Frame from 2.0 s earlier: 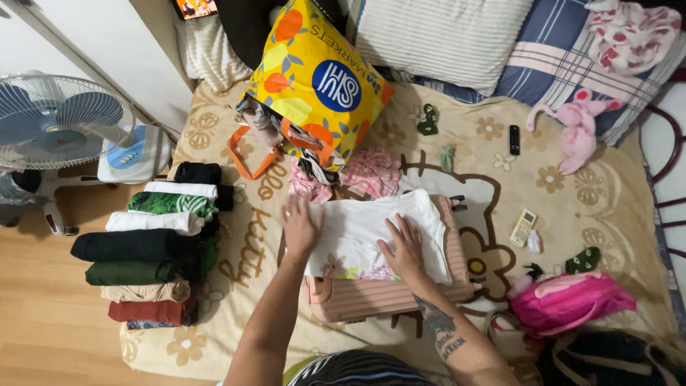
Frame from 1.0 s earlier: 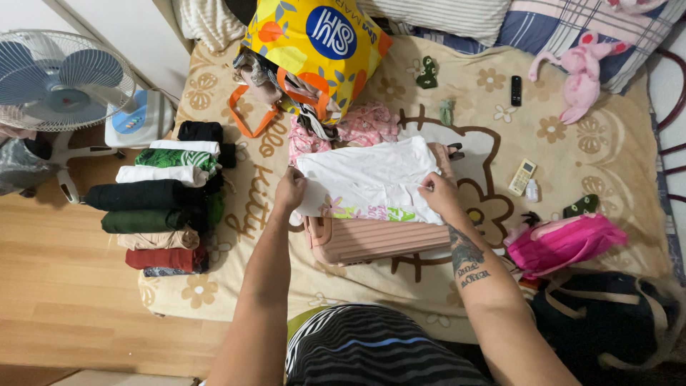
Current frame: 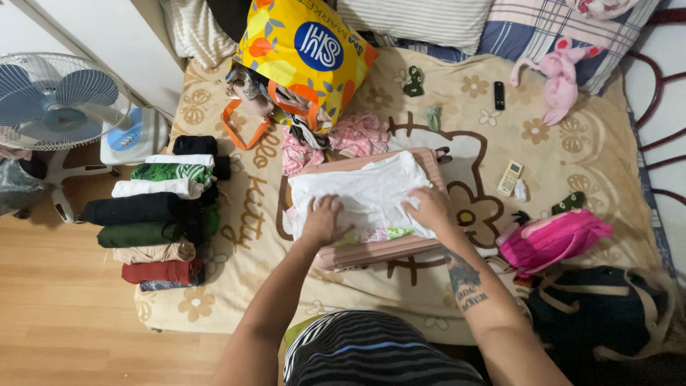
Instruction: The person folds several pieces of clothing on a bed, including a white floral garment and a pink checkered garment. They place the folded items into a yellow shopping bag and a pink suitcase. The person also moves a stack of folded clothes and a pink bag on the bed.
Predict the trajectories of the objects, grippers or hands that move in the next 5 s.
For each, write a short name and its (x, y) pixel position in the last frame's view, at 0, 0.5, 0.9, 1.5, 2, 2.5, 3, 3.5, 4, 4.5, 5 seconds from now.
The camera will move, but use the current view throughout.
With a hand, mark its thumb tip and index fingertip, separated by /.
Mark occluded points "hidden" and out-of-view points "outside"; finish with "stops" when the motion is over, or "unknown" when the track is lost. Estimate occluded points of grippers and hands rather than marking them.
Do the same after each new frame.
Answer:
white floral shirt: (362, 200) (359, 193) (360, 202) (370, 194) (376, 205) (378, 202) (376, 202) (373, 201) (363, 207) (400, 196) (406, 203)
left hand: (352, 224)/(340, 206) (310, 174)/(296, 161) (304, 177)/(301, 173) (310, 181)/(312, 172) (355, 222)/(346, 203) (373, 236)/(361, 200) (377, 223)/(370, 203) (322, 208)/(298, 198) (297, 210)/(293, 213) (397, 209)/(392, 191) (402, 238)/(396, 207)
right hand: (404, 203)/(409, 197) (395, 148)/(399, 135) (394, 162)/(401, 153) (425, 164)/(423, 155) (423, 213)/(426, 206) (411, 201)/(416, 196) (398, 193)/(403, 180) (420, 193)/(444, 176) (426, 182)/(437, 171) (405, 195)/(397, 189) (432, 197)/(440, 187)

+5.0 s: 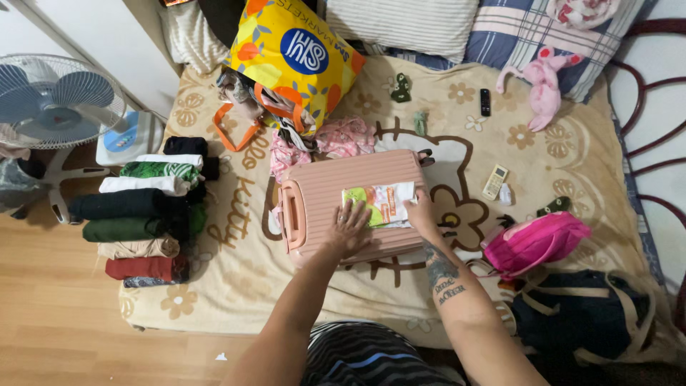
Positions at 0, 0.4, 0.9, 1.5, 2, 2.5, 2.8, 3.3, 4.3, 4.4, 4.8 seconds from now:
white floral shirt: (378, 205) (373, 204) (362, 206) (323, 213) (322, 184) (319, 139) (321, 196) (322, 194) stops
left hand: (373, 239)/(369, 208) (367, 233)/(364, 209) (337, 205)/(336, 199) (302, 213)/(294, 209) (311, 183)/(306, 158) (312, 166)/(308, 152) (310, 234)/(315, 224) (314, 218)/(321, 211) (311, 213)/(314, 206) (311, 211)/(313, 203) (313, 218)/(321, 203)
right hand: (404, 199)/(413, 190) (370, 219)/(372, 193) (370, 222)/(367, 200) (323, 244)/(333, 230) (332, 176)/(336, 167) (338, 166)/(329, 155) (337, 235)/(333, 225) (341, 214)/(344, 210) (326, 220)/(321, 202) (326, 216)/(322, 202) (320, 210)/(312, 203)

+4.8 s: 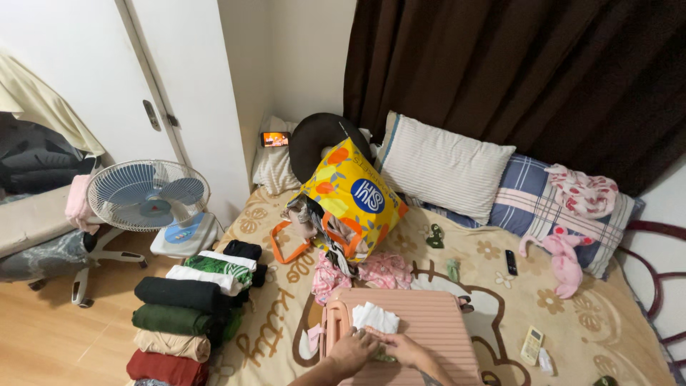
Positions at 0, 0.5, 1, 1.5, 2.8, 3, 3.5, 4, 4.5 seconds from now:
white floral shirt: (375, 324) (369, 323) (368, 336) (368, 331) (365, 324) (370, 322) (300, 315) (211, 301) (225, 245)
left hand: (366, 351)/(376, 338) (376, 355)/(367, 334) (366, 357)/(364, 333) (361, 361)/(361, 344) (357, 328)/(354, 322) (362, 338)/(362, 314) (306, 328)/(295, 326) (204, 292)/(203, 289) (217, 242)/(219, 240)
right hand: (376, 344)/(367, 335) (384, 361)/(381, 329) (383, 369)/(381, 354) (379, 350)/(378, 347) (368, 327)/(373, 317) (369, 321)/(378, 311) (299, 316)/(299, 310) (215, 303)/(216, 287) (236, 245)/(236, 244)

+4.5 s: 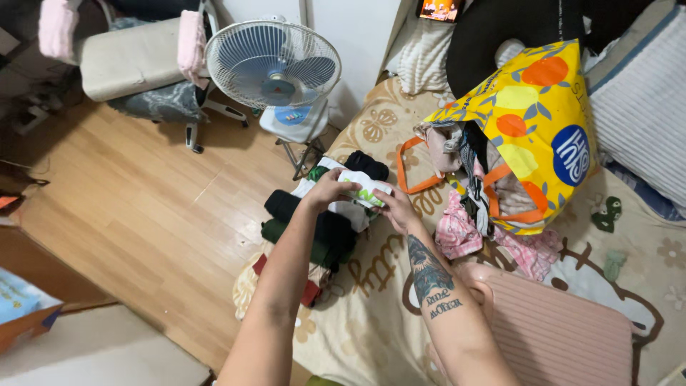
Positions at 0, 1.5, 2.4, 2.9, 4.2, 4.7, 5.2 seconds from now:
white floral shirt: (364, 189) (363, 172) stops
pink checkered shirt: (509, 242) (451, 234) (530, 261) (572, 289) outside (581, 372) outside
left hand: (358, 186)/(355, 176) (444, 244)/(451, 213) (655, 275)/(665, 253) outside outside (650, 364)/(649, 346) outside
right hand: (377, 192)/(373, 185) (463, 215)/(467, 211) (663, 324)/outside outside outside outside outside

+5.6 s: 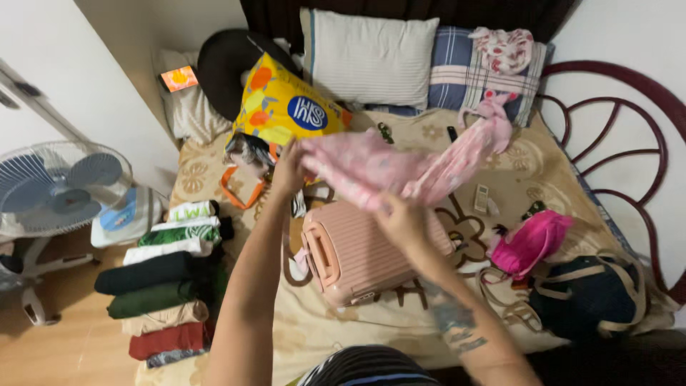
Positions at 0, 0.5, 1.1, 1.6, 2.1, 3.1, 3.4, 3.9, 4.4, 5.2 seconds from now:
pink checkered shirt: (402, 166) (366, 222) (375, 218) (375, 212) (375, 212) (383, 174) (382, 150) (379, 221) (377, 228) (370, 230)
pink suitcase: (373, 249) (373, 249) (389, 238) (383, 238) (386, 240) (381, 244) stops
left hand: (302, 165)/(308, 151) (349, 298)/(348, 268) (333, 257)/(325, 265) (350, 254)/(339, 255) (331, 265)/(325, 266) (302, 181)/(304, 179) (283, 129)/(285, 129) (317, 266)/(317, 267) (314, 302)/(314, 301) (304, 295)/(304, 291)
right hand: (376, 204)/(379, 205) (377, 252)/(376, 252) (440, 210)/(446, 216) (438, 200)/(435, 207) (440, 202)/(438, 210) (464, 142)/(465, 143) (476, 103)/(478, 104) (482, 213)/(479, 215) (462, 236)/(471, 234) (350, 270)/(345, 263)

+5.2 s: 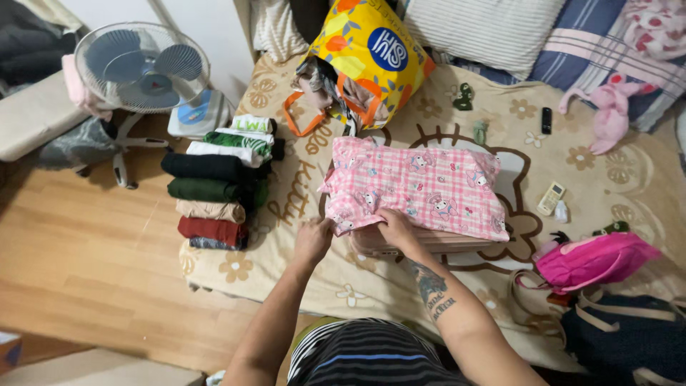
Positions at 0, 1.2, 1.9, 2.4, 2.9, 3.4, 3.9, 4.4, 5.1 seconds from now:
pink checkered shirt: (413, 190) (412, 186) (446, 202) (435, 184) (415, 180) (409, 177) (413, 174) (413, 170) (422, 192)
left hand: (330, 231)/(331, 228) (333, 201)/(341, 203) (352, 225)/(357, 232) (340, 189)/(347, 192) (348, 159)/(342, 160) (345, 160)/(339, 159) (335, 164)/(341, 160) (397, 210)/(399, 184) (407, 238)/(417, 222)
right hand: (381, 223)/(378, 215) (484, 226)/(491, 223) (570, 235)/(570, 234) (552, 176)/(553, 184) (491, 157)/(495, 155) (383, 154)/(386, 149) (390, 159)/(387, 158) (444, 196)/(446, 179) (489, 230)/(489, 229)

